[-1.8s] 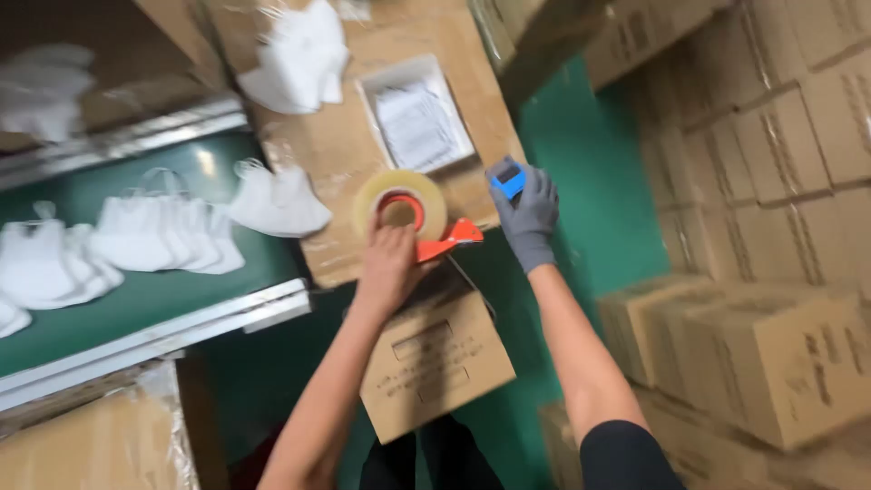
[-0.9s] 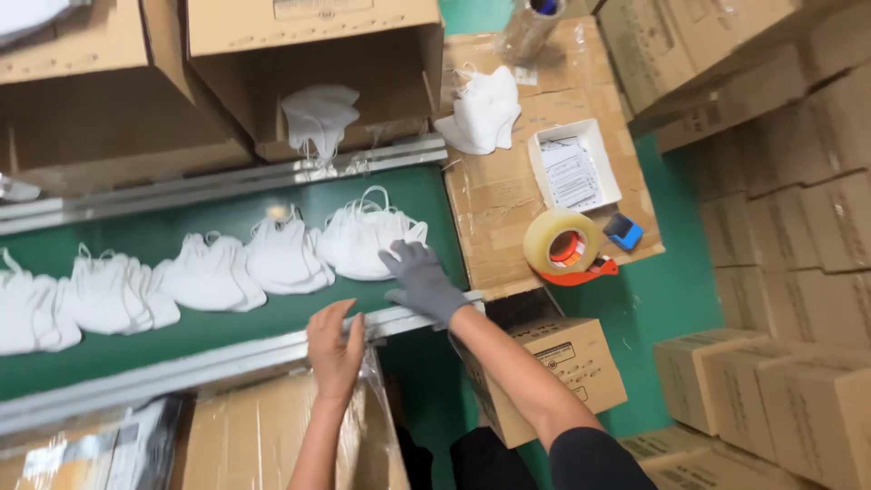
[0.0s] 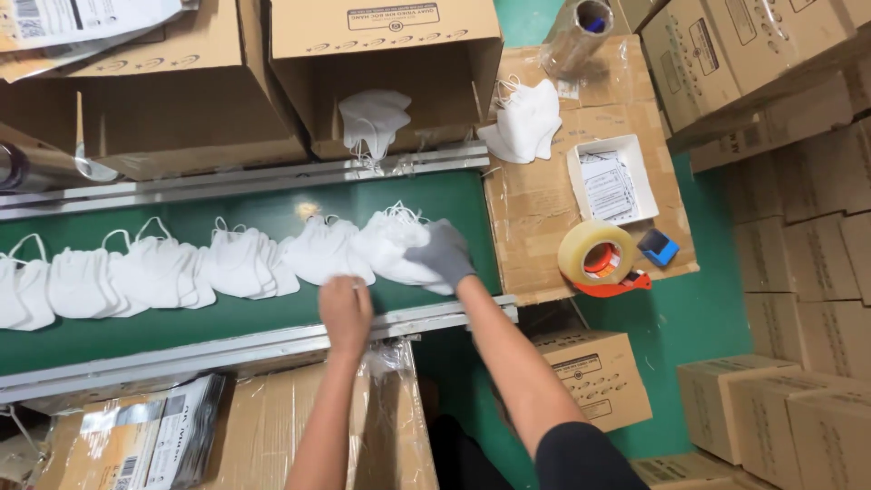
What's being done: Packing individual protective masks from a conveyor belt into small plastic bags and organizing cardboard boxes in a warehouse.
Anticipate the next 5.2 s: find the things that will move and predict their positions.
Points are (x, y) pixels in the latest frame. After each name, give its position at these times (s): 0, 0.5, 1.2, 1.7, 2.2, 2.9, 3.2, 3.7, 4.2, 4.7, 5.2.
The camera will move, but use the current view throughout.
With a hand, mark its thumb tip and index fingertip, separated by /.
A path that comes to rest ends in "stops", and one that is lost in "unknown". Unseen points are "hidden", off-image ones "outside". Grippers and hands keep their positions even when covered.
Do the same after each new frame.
orange tape dispenser with clear tape: (600, 260) (600, 260) (595, 245) (554, 270) (580, 282) stops
bunch of white masks: (399, 248) (410, 216) (318, 292) (338, 294) (385, 290) (356, 389) (352, 376) (359, 376) (370, 400) (363, 400) (371, 409)
left hand: (363, 283)/(358, 285) (391, 271)/(382, 267) (350, 293)/(338, 272) (351, 304)/(346, 283) (372, 330)/(368, 296) (342, 474)/(336, 419) (342, 466)/(338, 419) (315, 450)/(313, 434) (297, 475)/(310, 451) (335, 483)/(329, 452) (231, 436)/(221, 431)
right hand: (405, 257)/(421, 239) (436, 249)/(443, 214) (545, 261)/(573, 233) (530, 291)/(539, 279) (372, 337)/(387, 307) (365, 474)/(384, 407) (337, 458)/(354, 400) (350, 451)/(361, 436) (386, 457)/(395, 435) (331, 472)/(345, 426) (328, 481)/(337, 440)

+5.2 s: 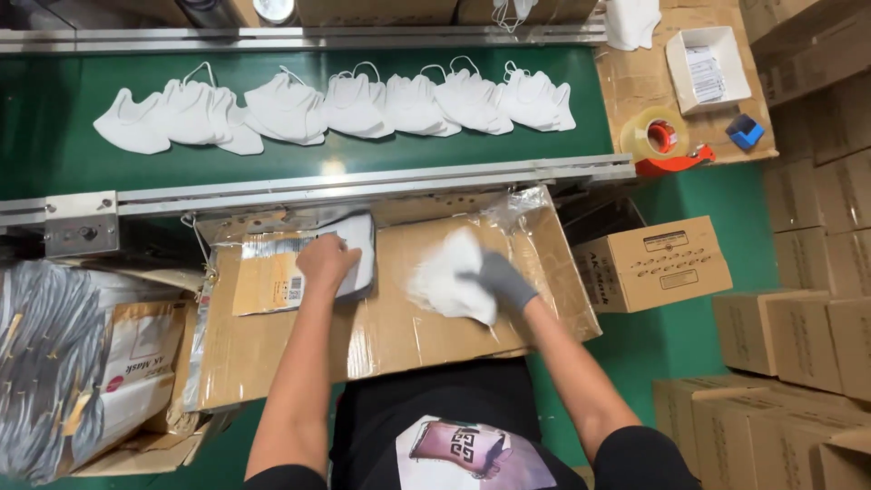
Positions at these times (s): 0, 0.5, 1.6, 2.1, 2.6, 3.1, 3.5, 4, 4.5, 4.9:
bunch of white masks: (452, 276) (452, 265) (417, 232) (448, 208) hidden hidden hidden hidden hidden hidden
bunch of white masks: (535, 101) (535, 101) (535, 101) (535, 101) (535, 101) (535, 101) (535, 101) (591, 64) (580, 39) (556, 58)
AK Mask plastic bag: (295, 269) (295, 269) (370, 225) (433, 161) (439, 212) (427, 242) (428, 238) (434, 240) stops
left hand: (354, 255)/(343, 252) (368, 232)/(368, 232) (408, 245)/(404, 232) (453, 214)/(446, 205) (435, 238)/(421, 233) (426, 199)/(424, 202) (432, 177)/(426, 177) (492, 108)/(483, 83) (513, 122)/(511, 97) (477, 107)/(466, 104)
right hand: (466, 262)/(466, 240) (462, 270)/(465, 248) (432, 232)/(420, 231) (446, 233)/(452, 219) (449, 234)/(453, 204) (450, 221)/(456, 221) (455, 235)/(454, 238) (578, 85)/(610, 87) (517, 102)/(530, 91) (528, 101)/(537, 96)

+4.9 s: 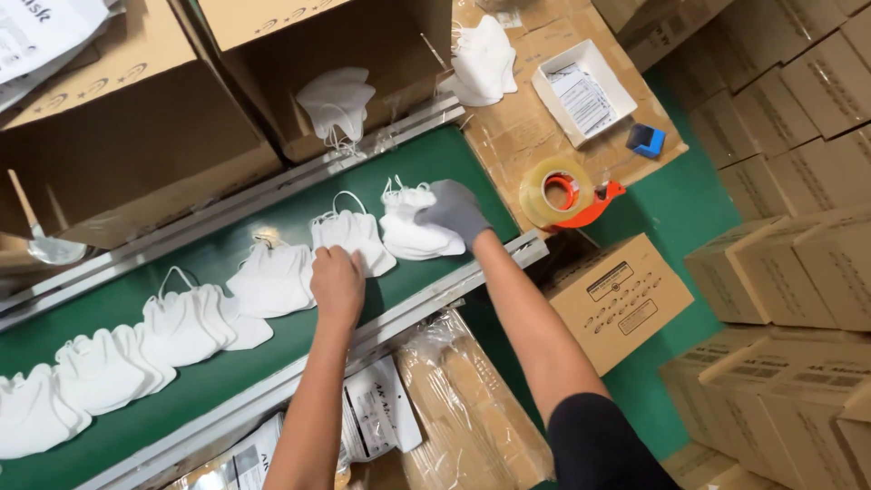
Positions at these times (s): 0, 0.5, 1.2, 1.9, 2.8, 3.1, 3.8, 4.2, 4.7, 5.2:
bunch of white masks: (419, 223) (381, 208) (367, 256) (424, 317) (278, 462) (269, 446) (321, 405) outside outside outside
left hand: (361, 255)/(348, 255) (394, 244)/(386, 238) (369, 289)/(321, 255) (298, 472)/(298, 472) (263, 364)/(253, 364) (304, 349)/(289, 316) (270, 456)/(266, 448) outside outside outside
right hand: (416, 221)/(426, 203) (386, 251)/(396, 211) (390, 289)/(393, 240) (430, 328)/(429, 300) (275, 478)/(288, 427) (314, 414)/(314, 389) (328, 417)/(321, 376) outside outside/(264, 474) outside

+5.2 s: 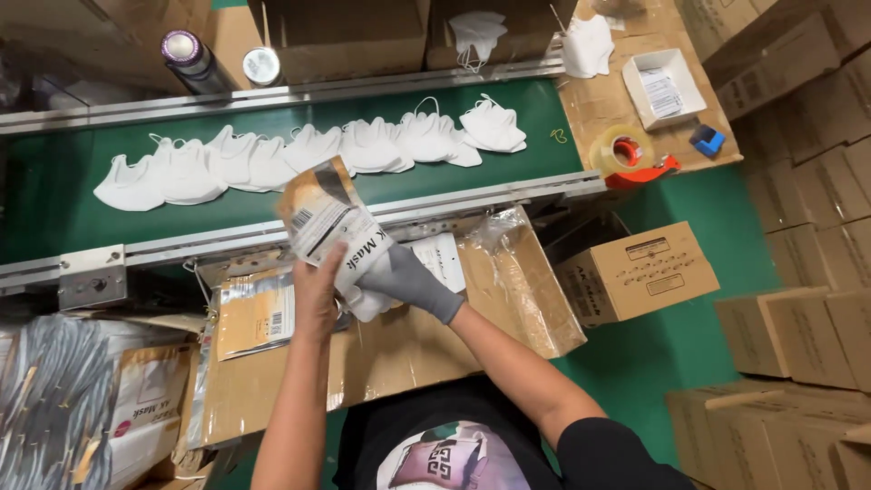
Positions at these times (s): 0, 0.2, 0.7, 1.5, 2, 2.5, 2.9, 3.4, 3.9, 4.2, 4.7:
bunch of white masks: (493, 127) (493, 127) (493, 127) (493, 127) (504, 121) (506, 107) (443, 140) (430, 104) (397, 151) (415, 159) (433, 186)
AK Mask plastic bag: (333, 225) (343, 194) (391, 239) (393, 268) (437, 305) stops
left hand: (342, 245)/(333, 226) (356, 233)/(349, 211) (380, 277)/(381, 276) (356, 218)/(355, 232) (453, 161)/(450, 149) (451, 157)/(452, 150) (394, 151)/(386, 150) (438, 145)/(427, 127) (398, 152)/(383, 144) (417, 194)/(391, 132) (416, 186)/(412, 184)
right hand: (361, 280)/(358, 245) (375, 244)/(388, 208) (403, 248)/(403, 232) (446, 274)/(449, 276) (504, 126)/(523, 116) (497, 109)/(506, 108) (440, 138)/(454, 134) (430, 127)/(436, 104) (433, 153)/(455, 124) (425, 180)/(424, 137) (462, 173)/(462, 179)

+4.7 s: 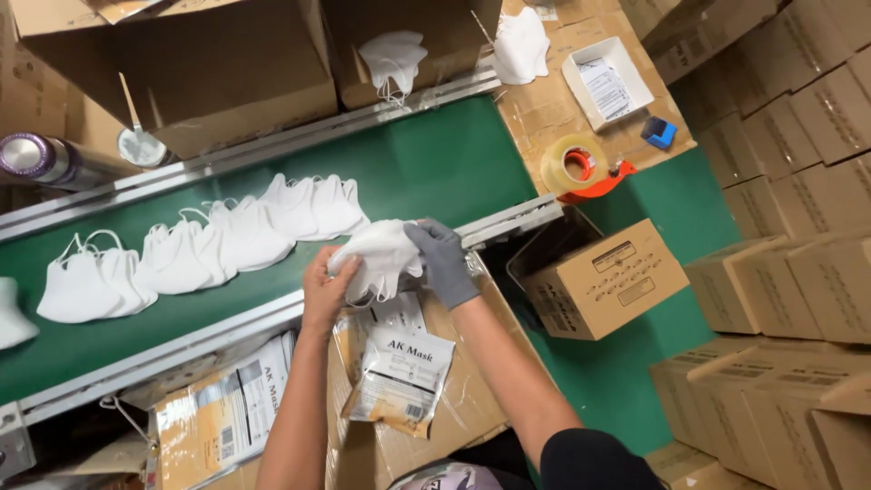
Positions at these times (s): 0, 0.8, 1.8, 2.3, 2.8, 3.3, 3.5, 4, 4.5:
bunch of white masks: (377, 257) (387, 225) (302, 375) (306, 338) hidden hidden hidden hidden hidden
AK Mask plastic bag: (381, 320) (381, 320) (381, 320) (381, 320) (381, 320) (381, 320) (381, 320) (381, 320) (418, 298)
AK Mask plastic bag: (400, 380) (400, 380) (400, 380) (400, 380) (400, 380) (400, 380) (400, 380) (419, 375) (454, 343)
AK Mask plastic bag: (220, 415) (220, 415) (239, 385) (268, 293) (323, 324) (333, 419) (315, 388) (505, 288) (496, 294)
left hand: (358, 260)/(353, 256) (283, 377)/(285, 377) (236, 406)/(238, 404) (257, 372)/(210, 367) (306, 387)/(271, 364) (309, 359)/(306, 358) (265, 340)/(268, 341) (393, 371)/(372, 352) (437, 353)/(435, 345)
right hand: (410, 232)/(411, 234) (384, 250)/(382, 214) (311, 376)/(309, 362) (318, 336)/(316, 317) (341, 346)/(332, 327) (328, 383)/(325, 368) (401, 394)/(392, 388) (531, 291)/(524, 265) (515, 303)/(512, 283)

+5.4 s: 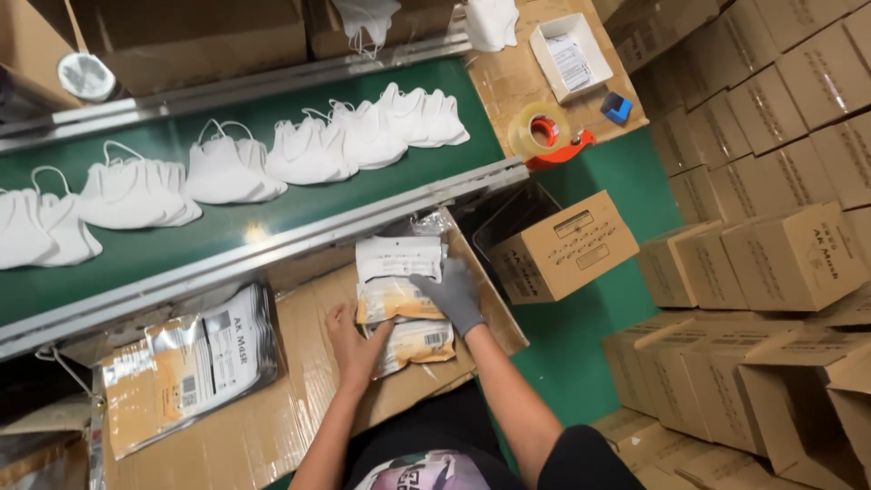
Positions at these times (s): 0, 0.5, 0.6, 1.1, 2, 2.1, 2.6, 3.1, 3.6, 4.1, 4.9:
bunch of white masks: (425, 117) (425, 117) (425, 117) (356, 145) (388, 149) (391, 151) (323, 168) (288, 183) (367, 113) (293, 283) (312, 284)
AK Mask plastic bag: (406, 324) (373, 306) (373, 306) hidden hidden hidden hidden hidden hidden hidden hidden
AK Mask plastic bag: (400, 279) (356, 281) (365, 295) stops
AK Mask plastic bag: (185, 374) (185, 374) (185, 374) (185, 374) (185, 374) (185, 374) (185, 374) (185, 374) (185, 374) (185, 374) (202, 385)
left hand: (386, 323)/(348, 302) (350, 325)/(326, 318) (320, 314)/(276, 293) (338, 187)/(317, 168) (338, 161)/(293, 154) (337, 161)/(307, 155) (311, 195)/(294, 167) (294, 204)/(239, 179) (236, 326)/(234, 326) (252, 342)/(250, 337) (231, 355)/(229, 357)
right hand: (413, 281)/(436, 270) (384, 251)/(395, 240) (425, 179)/(436, 174) (359, 144)/(370, 136) (394, 152)/(405, 129) (396, 151)/(410, 131) (337, 177)/(336, 131) (308, 206)/(322, 169) (325, 232)/(323, 197) (303, 285)/(307, 254) (320, 288)/(325, 263)

